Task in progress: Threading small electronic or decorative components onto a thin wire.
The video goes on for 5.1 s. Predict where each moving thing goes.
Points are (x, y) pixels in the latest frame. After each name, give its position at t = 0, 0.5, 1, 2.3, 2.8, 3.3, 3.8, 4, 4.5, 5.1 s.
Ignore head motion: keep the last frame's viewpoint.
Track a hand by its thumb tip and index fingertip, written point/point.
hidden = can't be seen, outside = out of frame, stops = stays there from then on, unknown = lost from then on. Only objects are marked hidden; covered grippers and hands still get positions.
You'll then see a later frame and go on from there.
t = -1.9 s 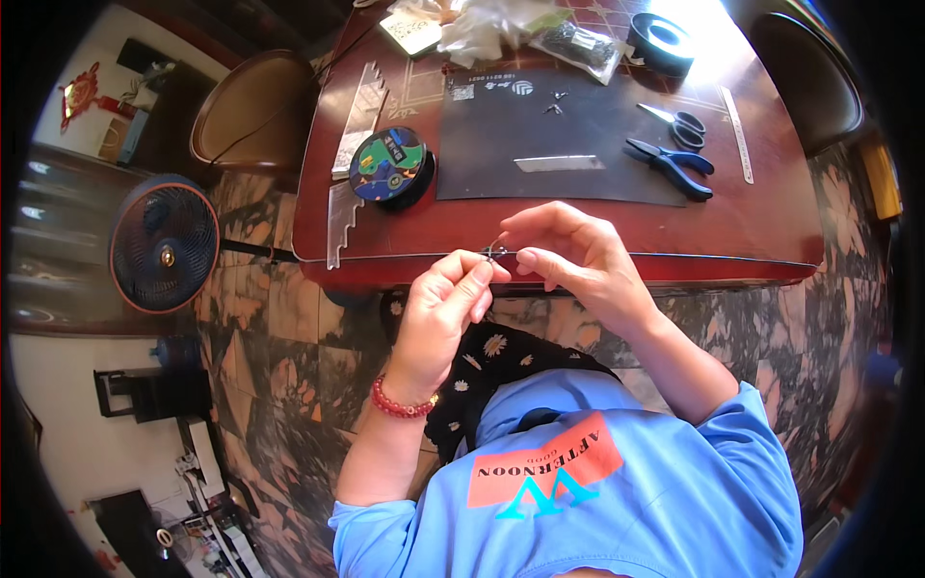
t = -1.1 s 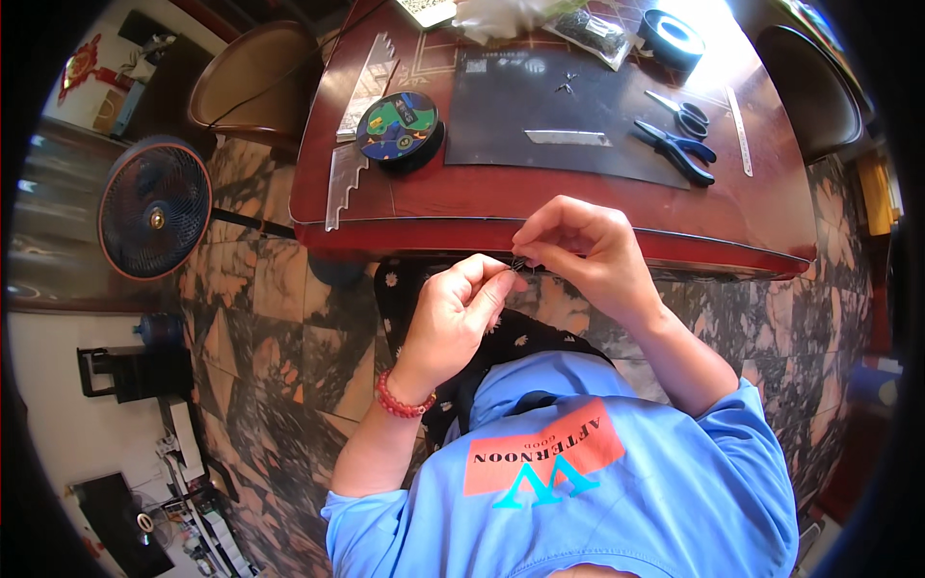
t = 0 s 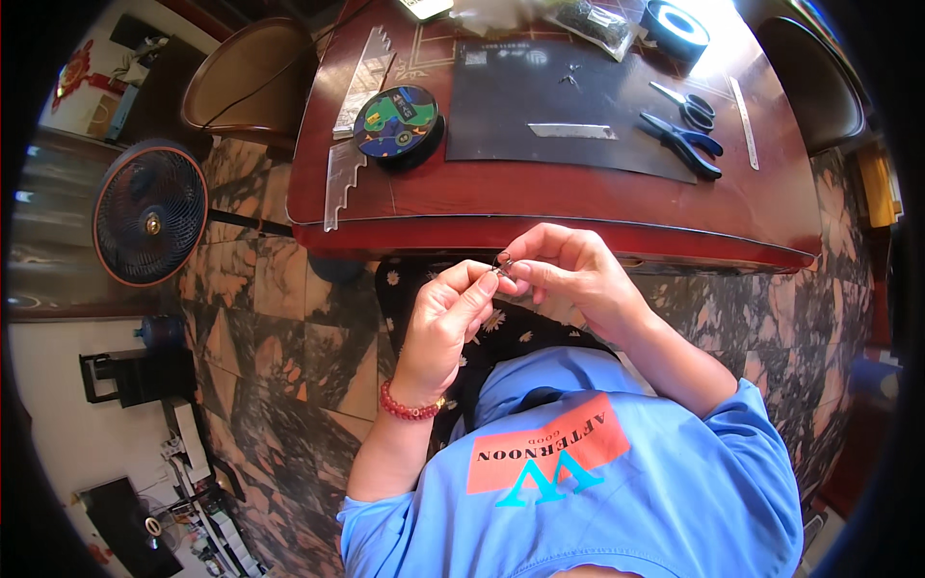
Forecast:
small metal hooks on green line: (503, 267) (496, 266) (497, 267) (474, 264) (440, 258) (484, 264) (498, 270) (500, 276) (500, 282) (504, 288)
left hand: (485, 270)/(503, 285) (475, 268)/(495, 280) (476, 271)/(496, 287) (459, 271)/(476, 281) (428, 270)/(446, 276) (465, 269)/(487, 275) (484, 278)/(504, 292) (488, 282)/(504, 297) (483, 281)/(505, 299) (479, 279)/(506, 299)
right hand: (512, 257)/(502, 249) (503, 264)/(496, 261) (502, 275)/(497, 265) (647, 150)/(640, 149) (752, 147)/(746, 136) (505, 264)/(511, 258) (503, 264)/(507, 256) (504, 270)/(497, 260) (506, 268)/(502, 266) (511, 273)/(508, 269)

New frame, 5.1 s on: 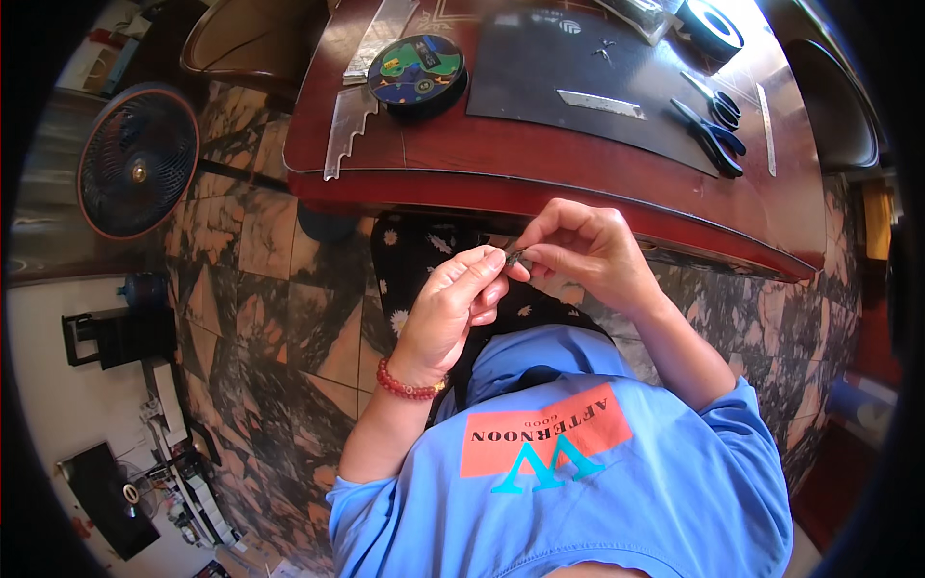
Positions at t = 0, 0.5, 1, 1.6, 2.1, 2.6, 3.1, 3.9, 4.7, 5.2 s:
small metal hooks on green line: (515, 257) (515, 258) (516, 259) (520, 260) (523, 261) (558, 221) (588, 197) (515, 262) (516, 262) (544, 236)
left hand: (490, 245)/(515, 269) (497, 251)/(516, 274) (504, 267)/(523, 270) (508, 266)/(523, 271) (510, 267)/(527, 278) (453, 274)/(470, 280) (362, 265)/(360, 255) (497, 267)/(492, 253) (488, 255)/(495, 246) (486, 262)/(500, 270)
right hand: (524, 242)/(521, 238) (525, 249)/(522, 245) (527, 249)/(522, 243) (536, 252)/(522, 242) (533, 249)/(528, 243) (567, 212)/(563, 205) (598, 192)/(595, 185) (525, 253)/(515, 242) (524, 257)/(520, 258) (553, 227)/(547, 220)

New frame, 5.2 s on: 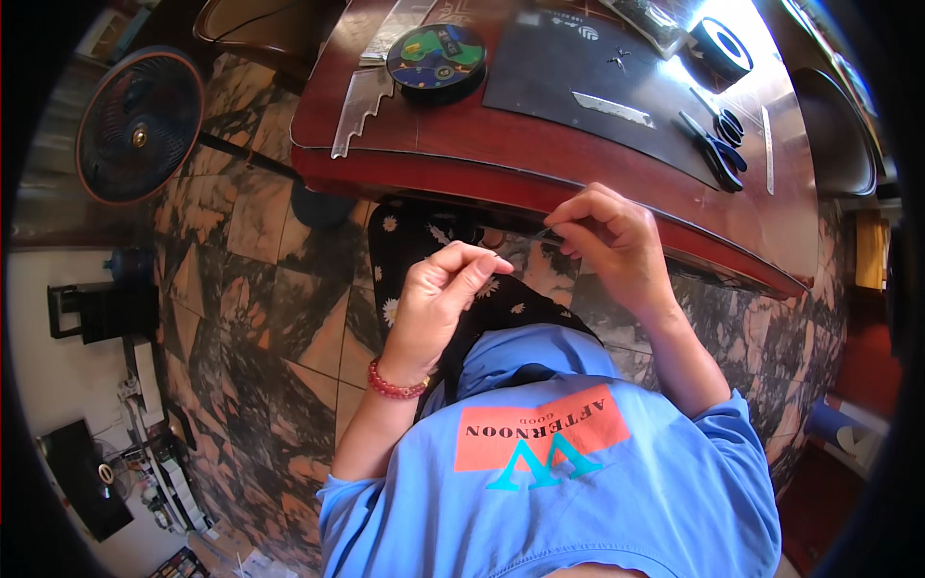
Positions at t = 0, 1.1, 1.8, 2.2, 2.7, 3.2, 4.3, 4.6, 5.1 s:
small metal hooks on green line: (546, 233) (585, 279) (614, 306) (611, 308) (608, 314) (608, 313) (549, 84) stops
left hand: (487, 254)/(500, 263) (415, 246)/(404, 203) (441, 227)/(405, 187) (442, 215)/(407, 178) (436, 218)/(405, 183) (435, 219)/(404, 186) (455, 217)/(420, 171) (469, 217)/(435, 165) (458, 221)/(424, 168)
right hand: (556, 224)/(550, 216) (597, 271)/(596, 268) (628, 299)/(625, 297) (630, 300)/(628, 296) (627, 303)/(626, 301) (625, 306)/(623, 304) (557, 70)/(548, 66) (568, 65)/(568, 57) (735, 142)/(736, 134)

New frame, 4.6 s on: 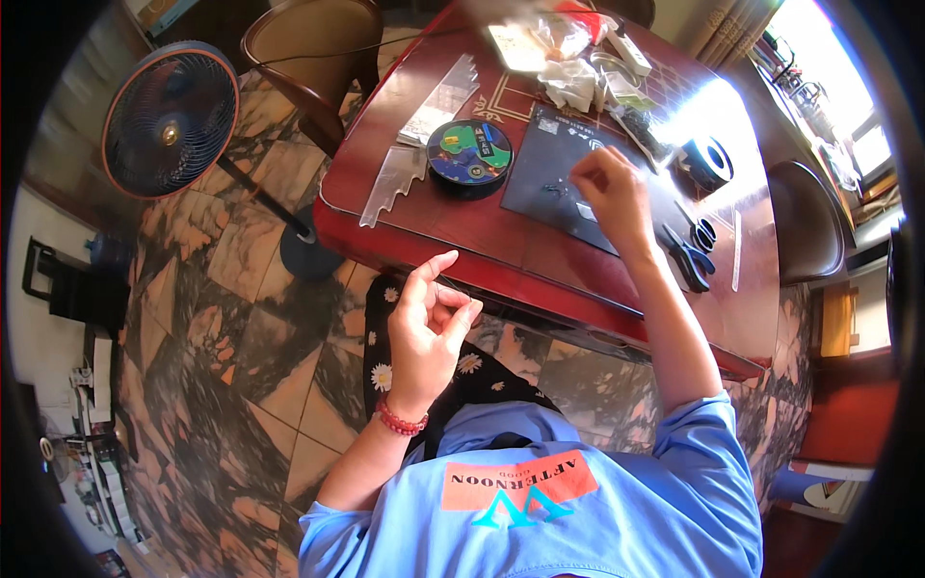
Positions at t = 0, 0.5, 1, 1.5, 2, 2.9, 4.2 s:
black-handled scissors: (698, 230) (698, 230) (693, 227) (698, 216) (551, 327) (541, 361) (536, 364)
left hand: (471, 300)/(448, 249) (461, 303)/(438, 250) (455, 310)/(430, 256) (467, 312)/(445, 258) (478, 327)/(463, 263) (494, 355)/(489, 277) (494, 368)/(497, 285)
right hand: (573, 172)/(574, 165) (706, 244)/(707, 237) (699, 227)/(698, 209) (694, 224)/(688, 195) (540, 325)/(526, 300) (539, 374)/(527, 346) (534, 374)/(519, 360)

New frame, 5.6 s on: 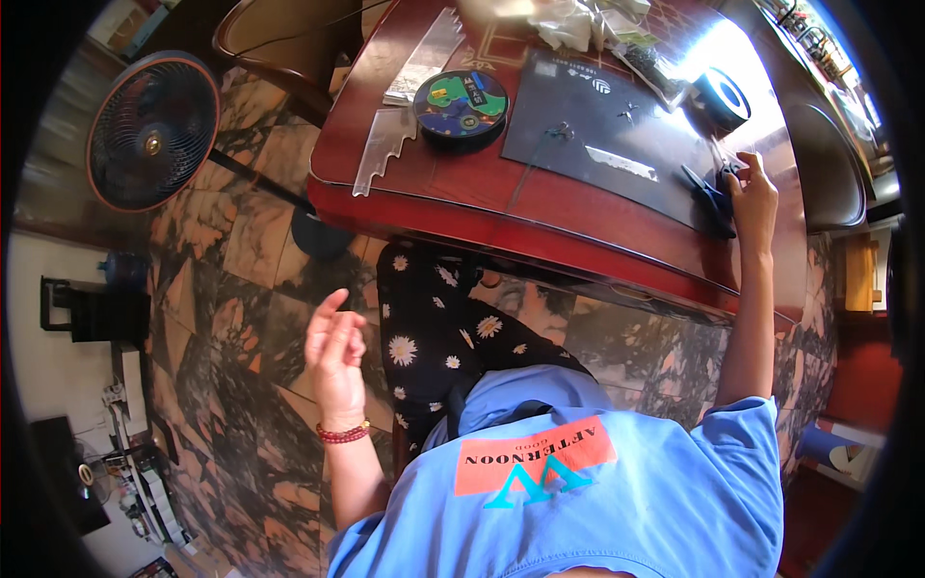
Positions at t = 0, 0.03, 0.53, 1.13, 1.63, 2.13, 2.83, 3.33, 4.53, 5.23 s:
left hand: (338, 311)/(334, 285) (323, 310)/(319, 289) (375, 294)/(370, 294) (485, 229)/(471, 213) (469, 258)/(486, 267) (378, 280)/(391, 282) (353, 288)/(366, 289) (397, 258)/(389, 246) (414, 262)/(401, 255) (371, 176)/(346, 140)

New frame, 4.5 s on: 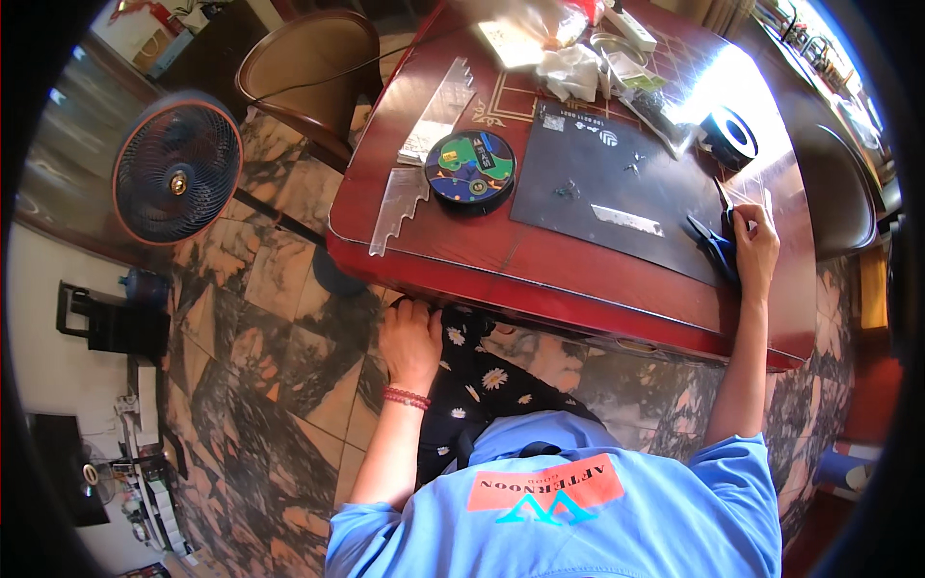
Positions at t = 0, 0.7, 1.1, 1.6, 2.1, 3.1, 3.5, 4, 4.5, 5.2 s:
fishing line spool with colorful label: (470, 171) (470, 171) (470, 171) (484, 163) (363, 106) (437, 61) stops
clear plastic stepped ruler: (415, 155) (415, 155) (415, 155) (415, 155) (415, 155) (415, 155) (427, 152) (434, 166) stops
left hand: (430, 308)/(417, 302) (389, 229)/(364, 194) (441, 205)/(400, 153) (505, 183)/(457, 104) (382, 106)/(322, 76) (412, 81)/(399, 71) (432, 162)/(417, 138) (438, 172)/(426, 150) (427, 200)/(393, 160) (428, 196)/(396, 162)

